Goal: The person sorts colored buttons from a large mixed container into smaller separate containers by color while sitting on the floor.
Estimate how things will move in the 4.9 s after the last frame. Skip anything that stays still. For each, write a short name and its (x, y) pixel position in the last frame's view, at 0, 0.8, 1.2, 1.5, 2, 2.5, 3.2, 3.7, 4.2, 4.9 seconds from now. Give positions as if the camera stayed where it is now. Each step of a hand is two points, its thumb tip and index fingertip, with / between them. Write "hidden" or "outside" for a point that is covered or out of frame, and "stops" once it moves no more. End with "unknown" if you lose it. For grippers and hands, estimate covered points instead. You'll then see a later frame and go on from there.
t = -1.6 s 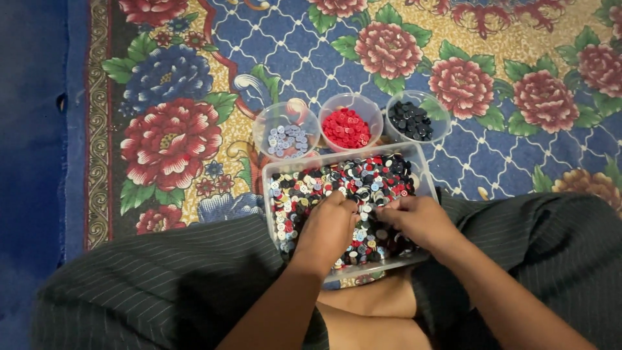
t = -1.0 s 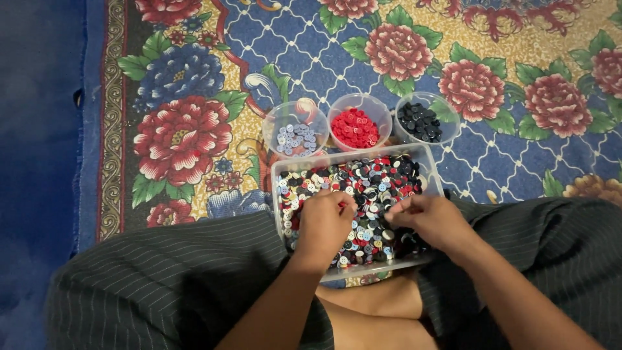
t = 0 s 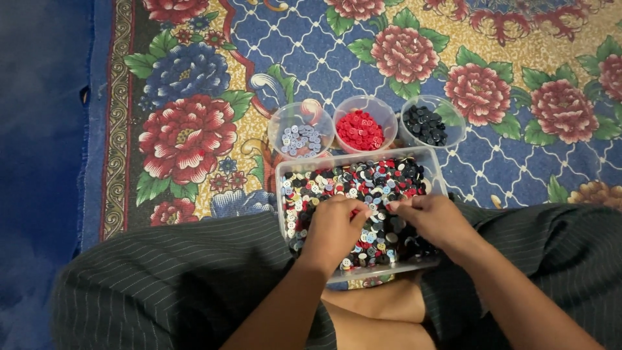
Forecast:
left hand: (366, 215)/(367, 213) (361, 221)/(358, 223) (359, 220)/(351, 216) (358, 219)/(351, 213) (344, 223)/(344, 221) (339, 220)/(338, 214) (357, 208)/(357, 206) (352, 202)/(350, 198) (343, 201)/(349, 197) (348, 215)/(349, 214)
right hand: (396, 211)/(397, 216) (385, 209)/(389, 206) (389, 206)/(389, 205) (388, 204)/(391, 201) (399, 200)/(400, 195) (385, 220)/(387, 218) (391, 218)/(393, 215) (392, 218)/(388, 210) (377, 214)/(381, 208) (395, 206)/(400, 210)

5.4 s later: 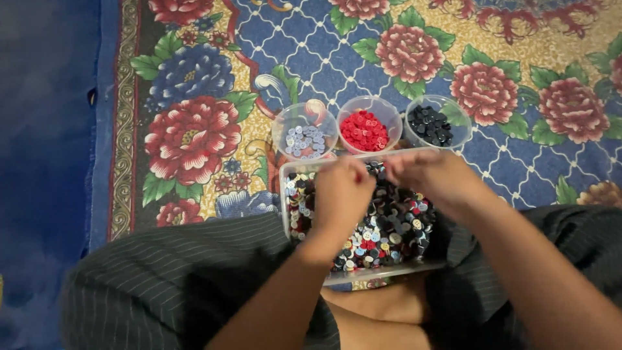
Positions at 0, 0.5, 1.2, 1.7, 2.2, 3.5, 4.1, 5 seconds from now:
left hand: (367, 180)/(363, 182) (369, 114)/(363, 111) (354, 235)/(351, 237) (373, 254)/(372, 250) (364, 251)/(370, 243) (380, 248)/(372, 228) (383, 242)/(382, 235) (385, 239)/(381, 235)
right hand: (399, 167)/(390, 164) (397, 114)/(380, 105) (397, 229)/(390, 214) (414, 244)/(402, 230) (410, 262)/(398, 231) (393, 254)/(389, 235) (400, 247)/(396, 238) (411, 235)/(404, 226)

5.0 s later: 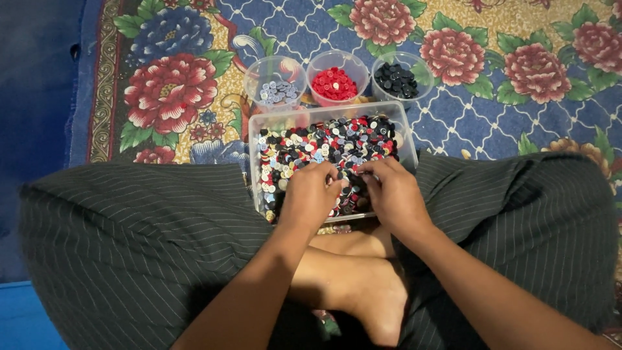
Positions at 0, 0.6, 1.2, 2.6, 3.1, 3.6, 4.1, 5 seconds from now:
left hand: (341, 186)/(337, 183) (329, 182)/(335, 178) (345, 189)/(342, 187) (348, 180)/(341, 192) (354, 174)/(348, 179) (342, 190)/(343, 180) (328, 179)/(341, 172) (332, 179)/(327, 180)
right hand: (367, 182)/(359, 173) (368, 180)/(364, 169) (364, 179)/(365, 173) (354, 187)/(345, 172) (357, 185)/(357, 177) (375, 181)/(359, 173) (376, 181)/(361, 174) (375, 160)/(379, 159)

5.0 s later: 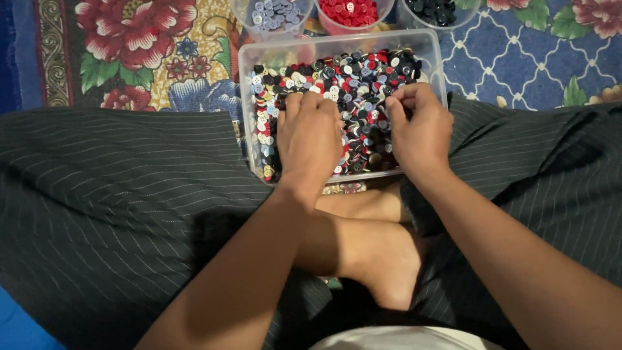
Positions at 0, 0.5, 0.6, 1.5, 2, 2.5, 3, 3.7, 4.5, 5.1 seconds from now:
bunch of black buttons: hidden hidden hidden hidden hidden (316, 103) (316, 103) (352, 120) (325, 107) hidden
handful of black buttons: hidden hidden hidden hidden (392, 112) (387, 114) (405, 113) hidden hidden hidden
left hand: (339, 125)/(333, 125) (353, 127)/(347, 129) (356, 129)/(343, 130) (339, 103)/(347, 99) (338, 99)/(333, 98) (330, 96)/(338, 96) (331, 101)/(339, 94) (352, 126)/(352, 119) (336, 102)/(332, 99) (356, 123)/(350, 123)
right hand: (390, 103)/(395, 101) (375, 117)/(368, 110) (371, 122)/(363, 116) (382, 109)/(375, 104) (366, 118)/(374, 115) (369, 121)/(375, 112) (396, 109)/(395, 86) (365, 130)/(373, 122) (365, 131)/(377, 125) (391, 93)/(396, 107)

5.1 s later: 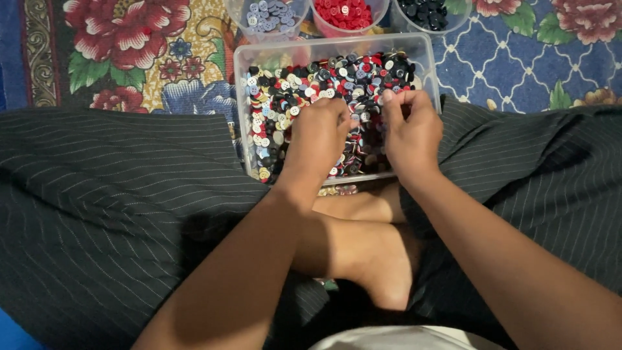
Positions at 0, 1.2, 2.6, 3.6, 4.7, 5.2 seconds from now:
handful of black buttons: hidden hidden (372, 129) (391, 126) hidden hidden
left hand: (351, 124)/(345, 124) (331, 103)/(336, 99) (354, 108)/(347, 114) (335, 96)/(328, 102) (331, 78)/(326, 91) (328, 86)/(326, 96)
right hand: (387, 95)/(391, 109) (381, 109)/(385, 104) (360, 115)/(357, 110) (373, 86)/(371, 108) (380, 78)/(375, 79) (363, 91)/(376, 95)

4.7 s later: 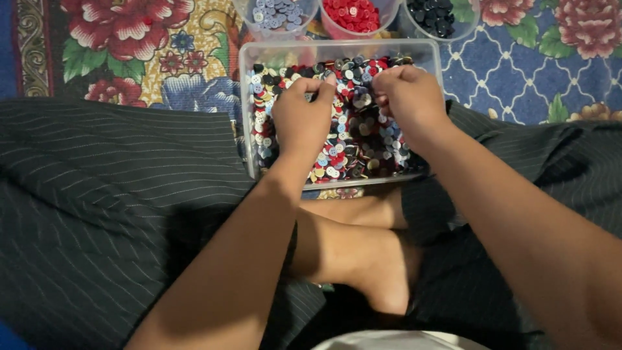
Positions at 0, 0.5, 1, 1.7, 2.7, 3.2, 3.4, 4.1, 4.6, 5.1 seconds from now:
bunch of black buttons: (311, 96) (312, 101) (311, 101) hidden hidden (332, 102) (335, 104) (331, 106) hidden hidden
handful of black buttons: hidden hidden hidden (400, 112) hidden hidden hidden (392, 107) (388, 105) (396, 115)
left hand: (332, 82)/(326, 95) (329, 90)/(325, 100) (330, 89)/(327, 100) (359, 75)/(355, 64) (337, 101)/(337, 99) (322, 84)/(331, 90) (333, 90)/(334, 95) (332, 85)/(337, 98) (335, 87)/(337, 97) (351, 115)/(349, 107)
right hand: (380, 84)/(375, 84) (362, 96)/(375, 100) (370, 80)/(382, 84) (397, 85)/(390, 90) (363, 94)/(375, 102) (357, 99)/(374, 98) (361, 101)/(372, 100) (387, 75)/(383, 87) (358, 119)/(373, 113) (384, 95)/(377, 96)

